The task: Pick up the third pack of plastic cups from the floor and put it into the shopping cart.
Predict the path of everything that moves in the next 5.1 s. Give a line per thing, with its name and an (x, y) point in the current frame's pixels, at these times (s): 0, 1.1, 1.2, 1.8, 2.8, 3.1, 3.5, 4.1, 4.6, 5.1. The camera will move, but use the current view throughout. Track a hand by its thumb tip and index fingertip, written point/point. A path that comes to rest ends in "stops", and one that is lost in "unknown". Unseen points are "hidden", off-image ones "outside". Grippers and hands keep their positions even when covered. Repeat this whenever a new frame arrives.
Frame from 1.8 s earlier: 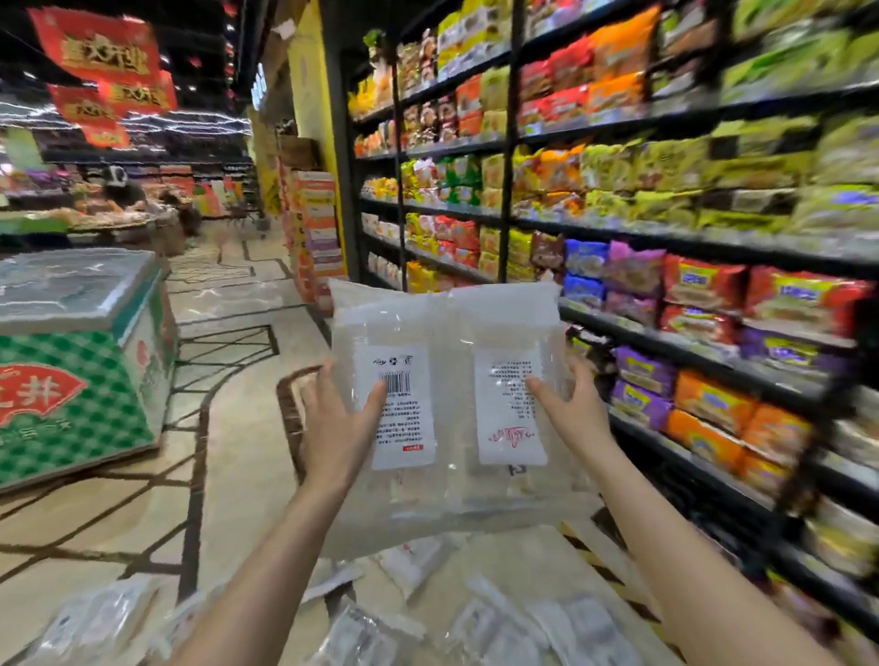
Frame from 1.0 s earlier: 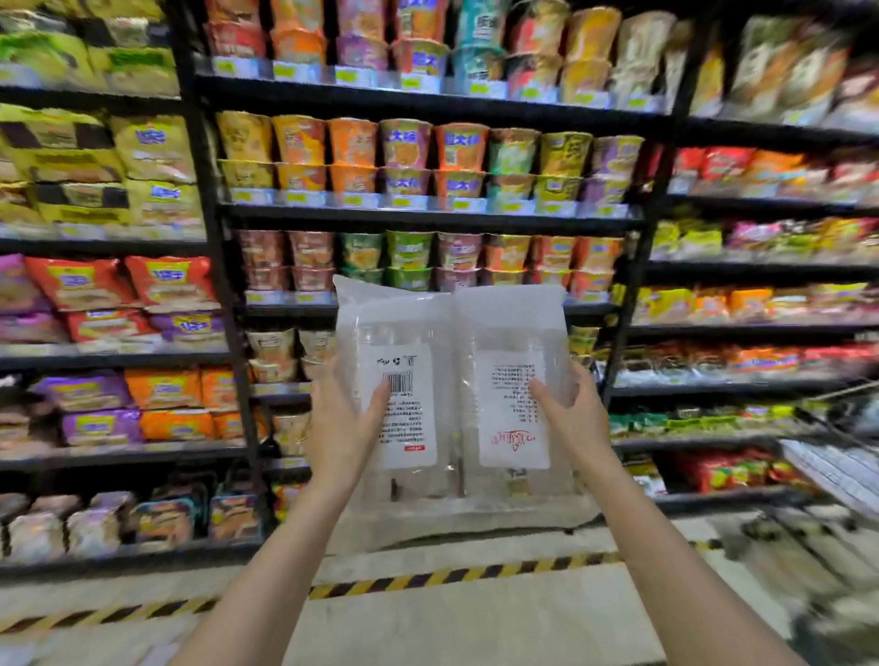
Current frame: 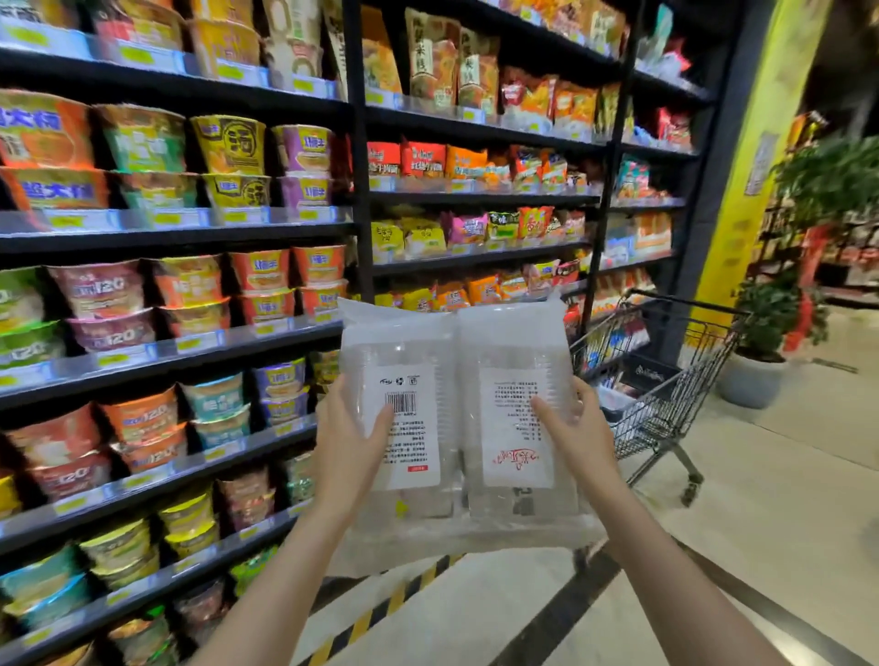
clear pack of plastic cups: (457, 428) (601, 320) (610, 312) (614, 308) (609, 316) (615, 338) (620, 377) (618, 404) (617, 408) (613, 409)
left hand: (387, 401)/(345, 370) (562, 305)/(549, 286) (573, 298)/(560, 280) (584, 294)/(570, 281) (590, 304)/(585, 298) (599, 323)/(594, 317) (604, 358)/(600, 356) (605, 380)/(599, 376) stops
right hand: (532, 395)/(561, 373) (650, 310)/(675, 307) (659, 304)/(684, 302) (653, 303)/(674, 304) (640, 313)/(658, 317) (644, 332)/(660, 337) (646, 367)/(657, 372) (643, 393)/(653, 398) (642, 400)/(654, 407) (639, 401)/(654, 410)

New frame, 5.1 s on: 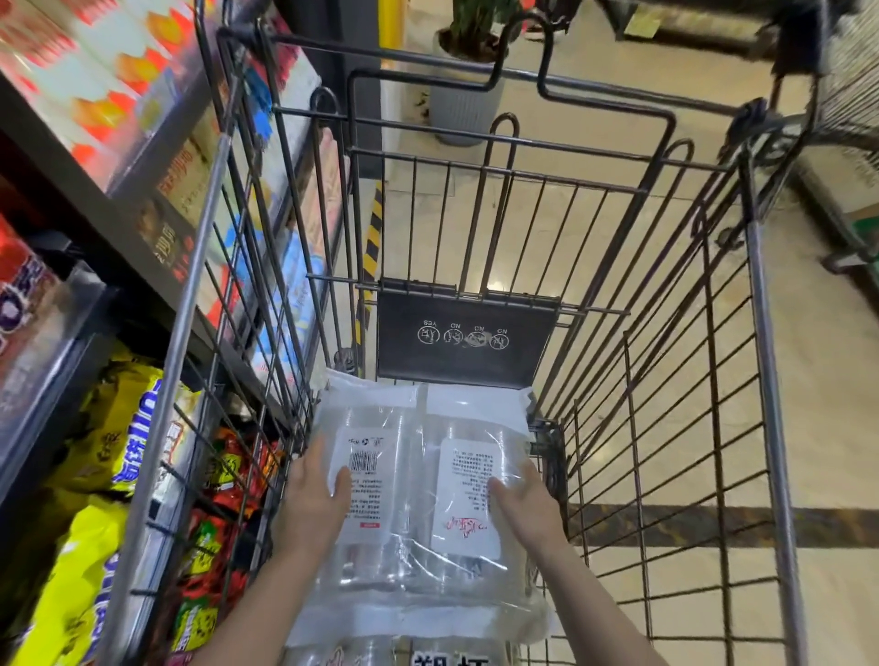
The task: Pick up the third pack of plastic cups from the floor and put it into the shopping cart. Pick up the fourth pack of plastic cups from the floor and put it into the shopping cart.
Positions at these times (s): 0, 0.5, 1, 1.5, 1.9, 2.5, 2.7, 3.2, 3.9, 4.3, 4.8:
clear pack of plastic cups: (416, 505) (415, 504) (433, 661) (433, 661) (433, 661) hidden hidden hidden hidden hidden hidden
left hand: (344, 462)/(318, 424) (347, 438)/(333, 407) (377, 498)/(376, 447) unknown
right hand: (489, 476)/(519, 457) (517, 435)/(542, 405) (821, 586)/(847, 472) unknown

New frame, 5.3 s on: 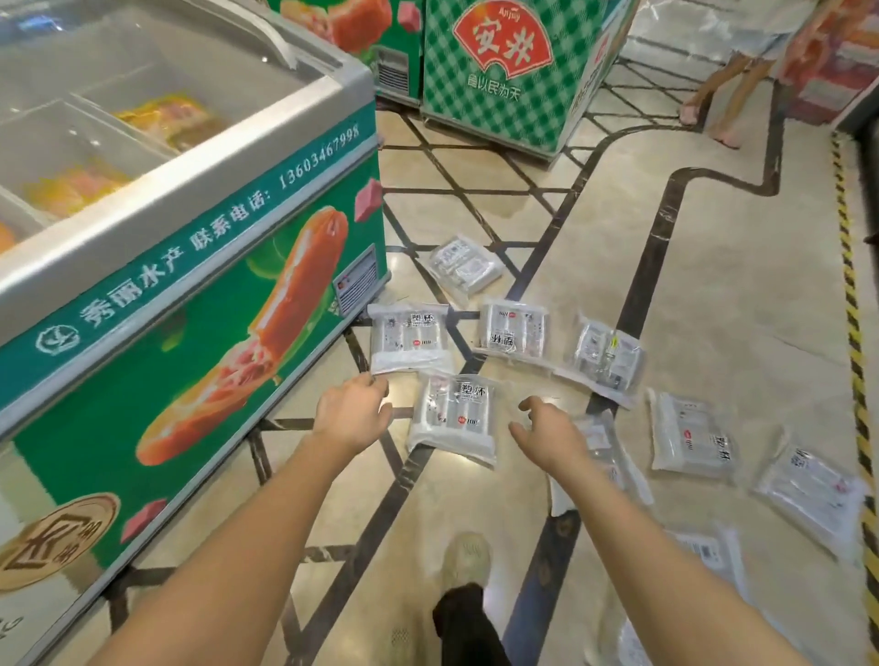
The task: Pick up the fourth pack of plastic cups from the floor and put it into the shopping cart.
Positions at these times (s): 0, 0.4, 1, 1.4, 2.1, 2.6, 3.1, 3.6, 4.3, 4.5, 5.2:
clear pack of plastic cups: (455, 415) (455, 415) (455, 415) (454, 415) (457, 409) (476, 310) (630, 23) outside hidden hidden hidden
left hand: (389, 395)/(383, 382) (419, 350)/(411, 352) (426, 384)/(419, 384) (432, 397)/(415, 395) (435, 386)/(415, 385) (442, 293)/(419, 283) outside outside unknown
right hand: (511, 419)/(522, 403) (511, 361)/(517, 355) (485, 388)/(496, 384) (482, 400)/(497, 403) (483, 394)/(498, 398) (514, 296)/(534, 299) (725, 23)/(762, 20) outside unknown

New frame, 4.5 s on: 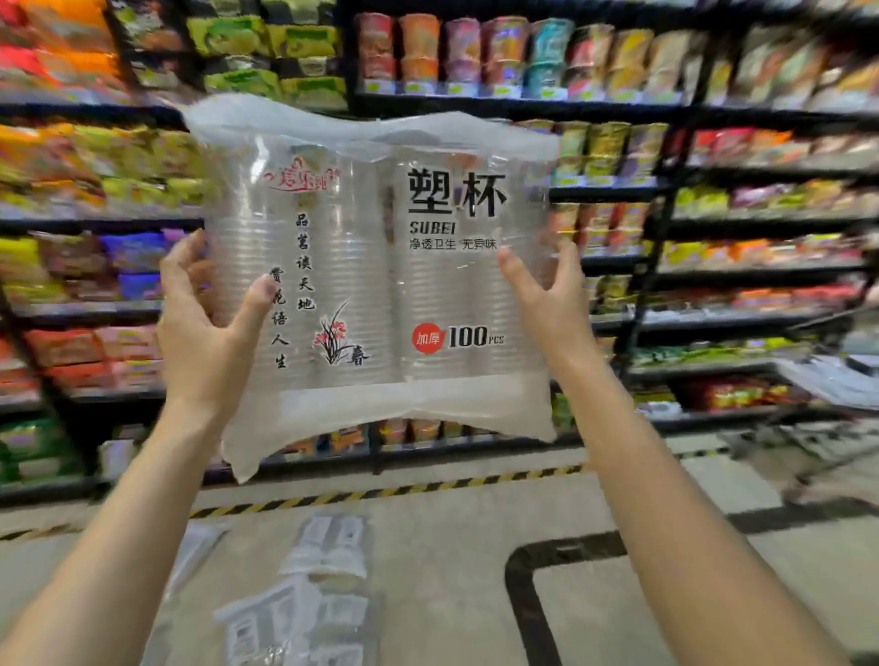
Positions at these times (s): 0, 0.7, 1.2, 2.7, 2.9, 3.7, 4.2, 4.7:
clear pack of plastic cups: (385, 277) (699, 272) (734, 271) (851, 281) (868, 281) outside (861, 366) (844, 378)
left hand: (271, 276)/(206, 235) (640, 254)/(602, 236) (687, 253)/(661, 242) (820, 263)/(811, 257) (842, 257)/(832, 259) (866, 312)/(860, 310) (844, 343)/(837, 341) (831, 355)/(826, 353)
right hand: (498, 247)/(529, 228) (787, 255)/(817, 246) (801, 257)/(827, 253) outside outside outside outside outside

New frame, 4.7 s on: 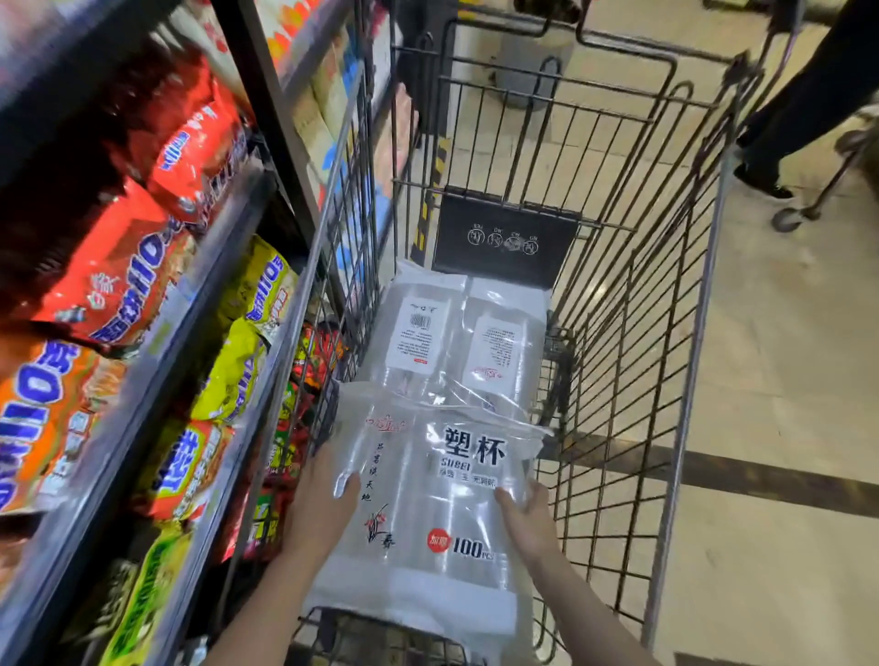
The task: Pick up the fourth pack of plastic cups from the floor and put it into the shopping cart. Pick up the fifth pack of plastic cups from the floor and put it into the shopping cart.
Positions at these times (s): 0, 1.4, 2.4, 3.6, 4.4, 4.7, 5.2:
clear pack of plastic cups: (423, 505) (426, 486) stops
left hand: (354, 474)/(331, 440) (301, 339)/(277, 266) unknown
right hand: (493, 485)/(523, 471) (632, 392)/(701, 302) unknown

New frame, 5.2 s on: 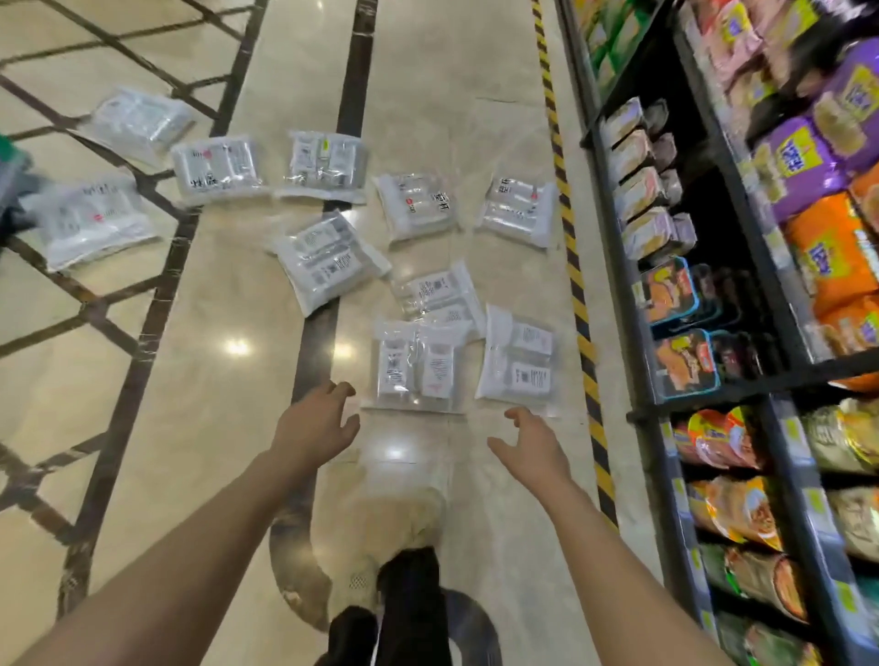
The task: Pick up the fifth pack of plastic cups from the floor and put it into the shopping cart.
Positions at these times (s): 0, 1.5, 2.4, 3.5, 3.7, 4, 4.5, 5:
clear pack of plastic cups: (416, 368) (419, 367) (490, 201) hidden hidden hidden hidden hidden
left hand: (356, 409)/(349, 390) (390, 360)/(374, 353) (440, 129)/(396, 131) unknown
right hand: (489, 432)/(507, 408) (443, 360)/(458, 360) (568, 185)/(594, 196) unknown

